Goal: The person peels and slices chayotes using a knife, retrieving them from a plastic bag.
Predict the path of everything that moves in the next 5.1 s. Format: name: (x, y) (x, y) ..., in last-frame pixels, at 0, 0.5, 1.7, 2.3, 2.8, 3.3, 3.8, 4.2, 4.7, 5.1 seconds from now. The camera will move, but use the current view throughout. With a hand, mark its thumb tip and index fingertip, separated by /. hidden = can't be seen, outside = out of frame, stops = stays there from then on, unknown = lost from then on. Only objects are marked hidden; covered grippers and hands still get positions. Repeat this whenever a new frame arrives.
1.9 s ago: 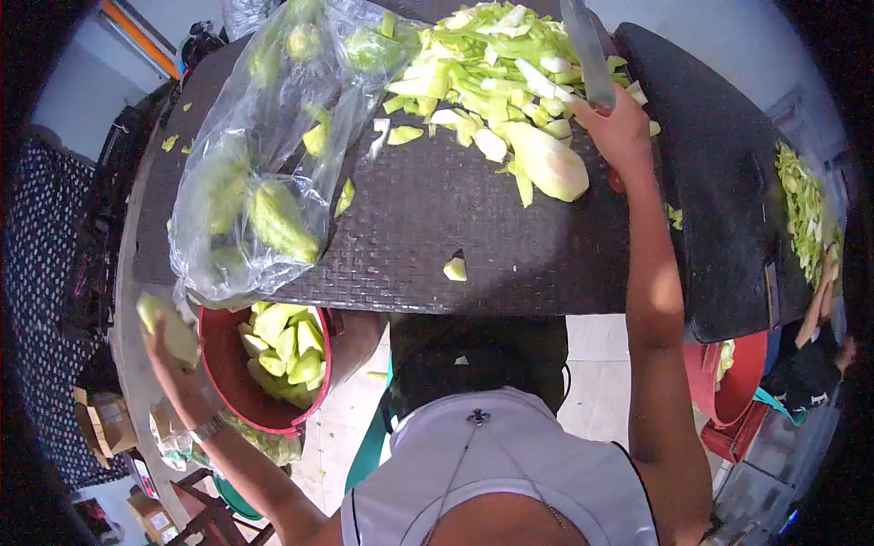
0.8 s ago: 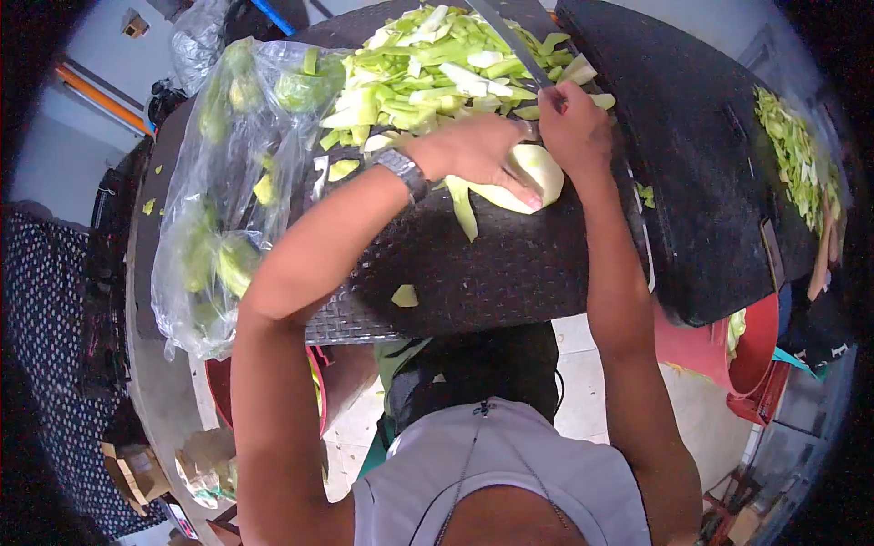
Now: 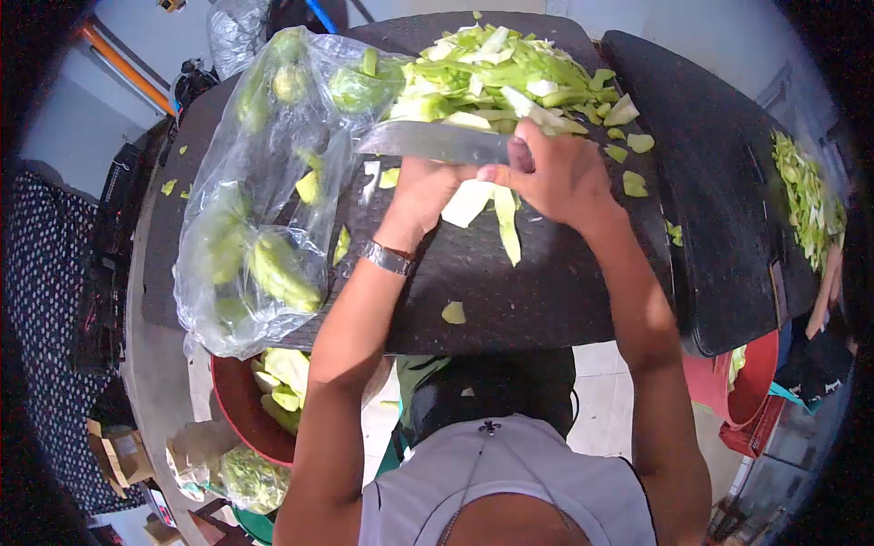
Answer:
large knife with red handle: (471, 146) (522, 112) (508, 200) (510, 220) (487, 220) (485, 219) (489, 191) (491, 161) (431, 203) (426, 179)
peeled chayote half: (462, 136) (465, 146) (443, 154) (453, 163) (452, 166) (462, 173) (454, 170) (435, 156) stops
left hand: (487, 167)/(477, 132) (496, 170)/(481, 135) (398, 118)/(442, 106) (419, 120)/(460, 115) (422, 128)/(468, 128) (428, 132)/(471, 136) (409, 128)/(451, 126) (369, 128)/(436, 115) (361, 133)/(423, 117) (378, 144)/(431, 124)
right hand: (487, 175)/(531, 159) (535, 135)/(565, 137) (518, 217)/(522, 227) (511, 241)/(519, 248) (488, 232)/(491, 242) (490, 210)/(479, 221) (490, 193)/(484, 207) (484, 192)/(506, 191) (455, 240)/(482, 235) (453, 214)/(478, 202)

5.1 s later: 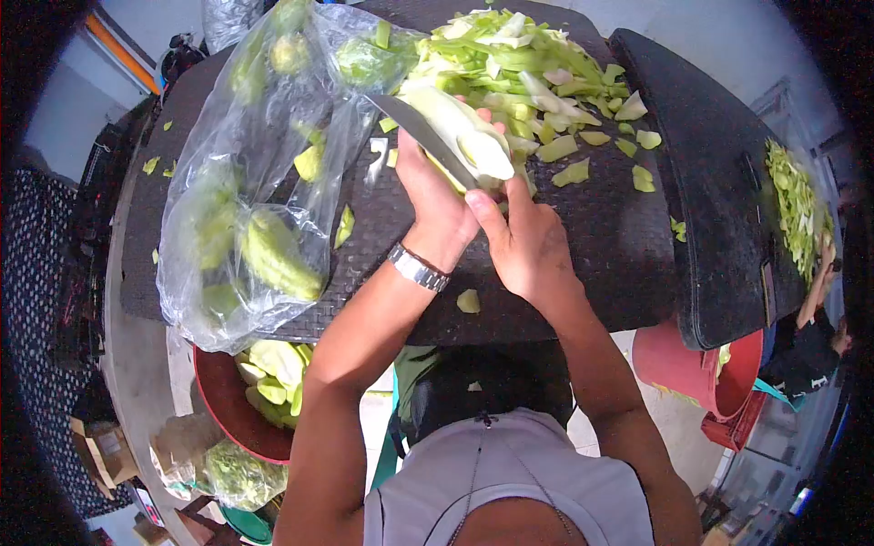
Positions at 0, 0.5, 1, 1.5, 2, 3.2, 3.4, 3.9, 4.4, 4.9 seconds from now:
large knife with red handle: (448, 158) (478, 104) (476, 112) (499, 128) (512, 146) (475, 178) (488, 173) (512, 148) (562, 92) (532, 115)
peeled chayote half: (455, 136) (475, 126) (467, 124) (444, 117) (450, 127) (434, 128) (451, 132) (458, 134) (443, 139) (195, 408)
left hand: (399, 116)/(457, 100) (464, 107)/(480, 92) (493, 144)/(466, 83) (448, 104)/(454, 82) (408, 89)/(445, 79) (396, 89)/(448, 92) (416, 90)/(461, 92) (423, 87)/(463, 87) (414, 97)/(458, 97) (176, 397)/(174, 386)
right hand: (477, 196)/(499, 186) (488, 164)/(507, 127) (495, 146)/(485, 127) (530, 117)/(499, 182) (519, 157)/(513, 165) (477, 173)/(475, 204) (488, 154)/(486, 192) (524, 141)/(526, 177) (569, 128)/(581, 130) (541, 143)/(554, 145)

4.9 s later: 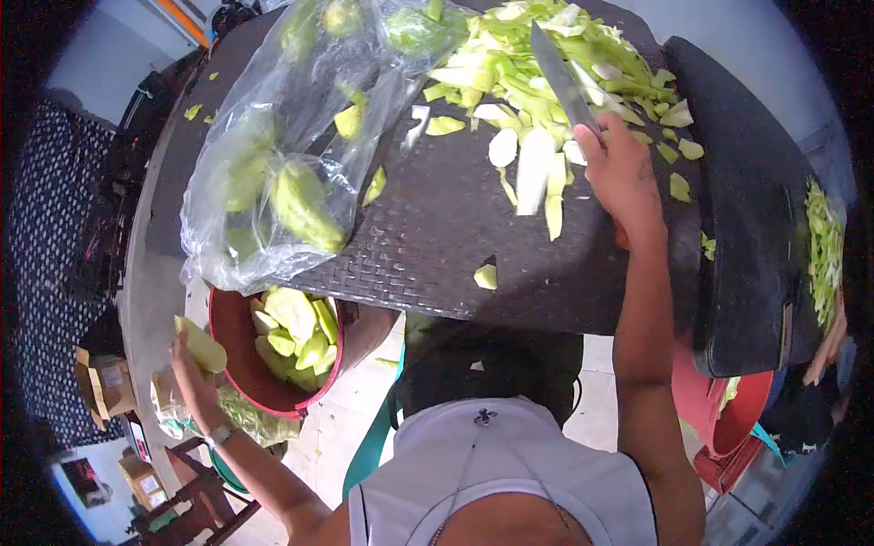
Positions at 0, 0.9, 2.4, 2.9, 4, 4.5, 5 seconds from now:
large knife with red handle: (574, 102) (549, 110) (551, 111) (540, 116) (525, 285) (572, 196) (551, 52)
clear plastic bag of chayotes: (294, 136) (305, 125) (304, 96) (281, 108) (318, 100) stops
whole green chayote: (306, 207) (306, 207) hidden hidden (315, 105) (339, 171) (407, 173)
pile of chayote peels: (553, 75) (553, 75) (553, 75) (553, 75) (553, 75) (565, 78) (551, 56)
left hand: (184, 332)/(184, 322) (266, 207)/(288, 173) (277, 122)/(267, 94) (239, 123)/(217, 99) (219, 136)/(307, 64) (269, 158)/(365, 112) (357, 145)/(430, 127)
right hand: (580, 131)/(593, 136) (565, 140)/(580, 142) (565, 142)/(580, 148) (559, 150)/(572, 151) (572, 301)/(586, 291) (608, 201)/(617, 196) (580, 57)/(586, 55)

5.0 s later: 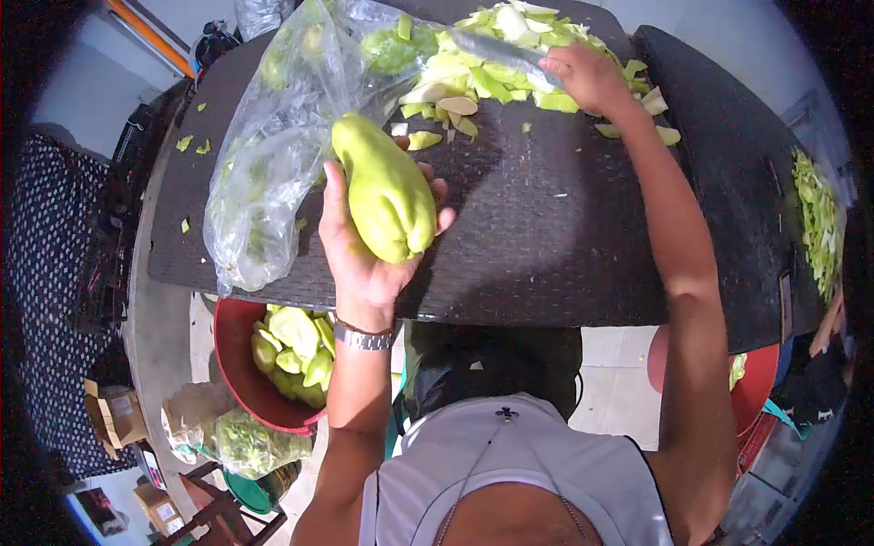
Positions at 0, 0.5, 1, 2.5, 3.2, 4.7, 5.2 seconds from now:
large knife with red handle: (516, 57) (556, 54) (491, 125) (517, 105) (513, 128) (509, 148) (542, 132)
whole green chayote: (384, 188) (477, 118) (488, 130) (468, 124) (483, 132) (486, 137) (482, 145)
pile of chayote peels: (516, 61) (541, 63) stops
left hand: (336, 168)/(401, 145) (512, 138)/(487, 98) (510, 162)/(488, 118) (490, 136)/(474, 106) (503, 167)/(474, 94) (489, 189)/(494, 139) (488, 199)/(488, 124)
right hand: (544, 59)/(550, 57) (562, 98)/(573, 118) (521, 150)/(556, 138) (535, 133)/(562, 144) (532, 145)/(568, 144) (542, 172)/(569, 162) (557, 162)/(582, 150)

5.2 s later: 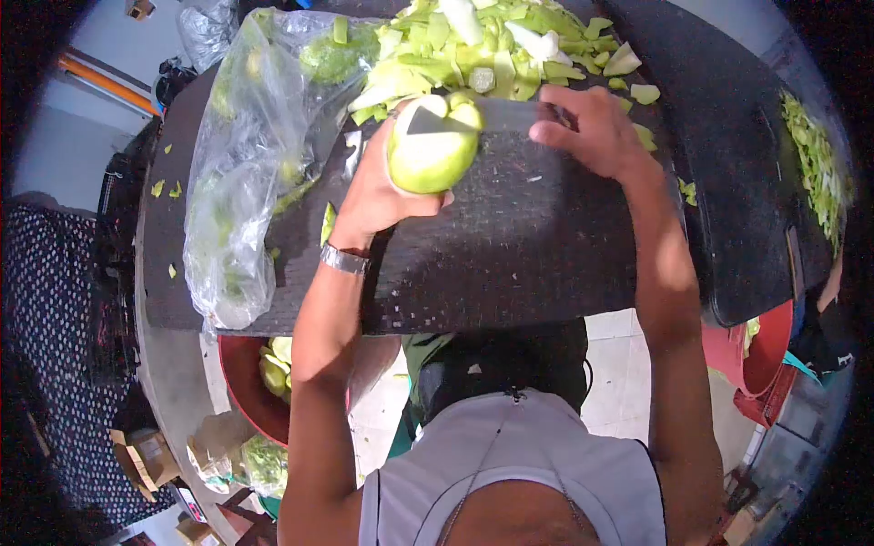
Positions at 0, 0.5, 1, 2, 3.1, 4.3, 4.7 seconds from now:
large knife with red handle: (498, 116) (504, 70) (480, 64) (451, 141) (485, 82) (523, 53) (486, 50)
whole green chayote: (433, 143) (438, 141) (386, 109) (409, 154) (383, 110) (403, 139) (403, 131)
left hand: (448, 203)/(438, 118) (446, 203)/(447, 124) (381, 122)/(398, 85) (395, 170)/(429, 122) (366, 117)/(414, 80) (360, 99)/(432, 95) (354, 96)/(409, 89)
right hand: (518, 148)/(549, 127) (531, 84)/(554, 109) (521, 91)/(546, 124) (479, 166)/(509, 126) (526, 86)/(530, 104) (551, 74)/(578, 75) (508, 96)/(534, 118)

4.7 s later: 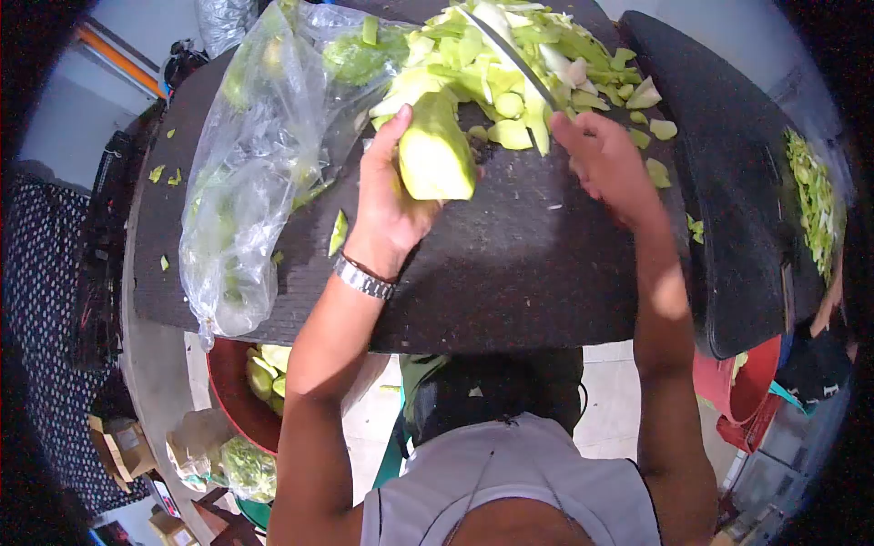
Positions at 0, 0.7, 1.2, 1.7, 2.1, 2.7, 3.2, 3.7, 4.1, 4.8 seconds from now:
large knife with red handle: (526, 74) (430, 199) (439, 175) (424, 214) (470, 157) (433, 170) (453, 143) (520, 92) (418, 212) (419, 216)
whole green chayote: (436, 147) (452, 154) (462, 154) (450, 155) (450, 162) (459, 160) (463, 173) (454, 158) (440, 163) (434, 160)
left hand: (390, 103)/(445, 104) (408, 116)/(474, 125) (402, 122)/(463, 124) (401, 124)/(462, 126) (400, 123)/(459, 122) (406, 120)/(466, 122) (415, 138)/(477, 140) (403, 115)/(462, 119) (397, 120)/(446, 124) (388, 119)/(434, 119)
right hand: (544, 125)/(563, 148) (466, 231)/(510, 185) (478, 213)/(528, 179) (464, 245)/(504, 187) (493, 192)/(532, 162) (482, 196)/(512, 167) (494, 173)/(533, 154) (547, 119)/(565, 148) (461, 244)/(502, 199) (468, 238)/(507, 193)

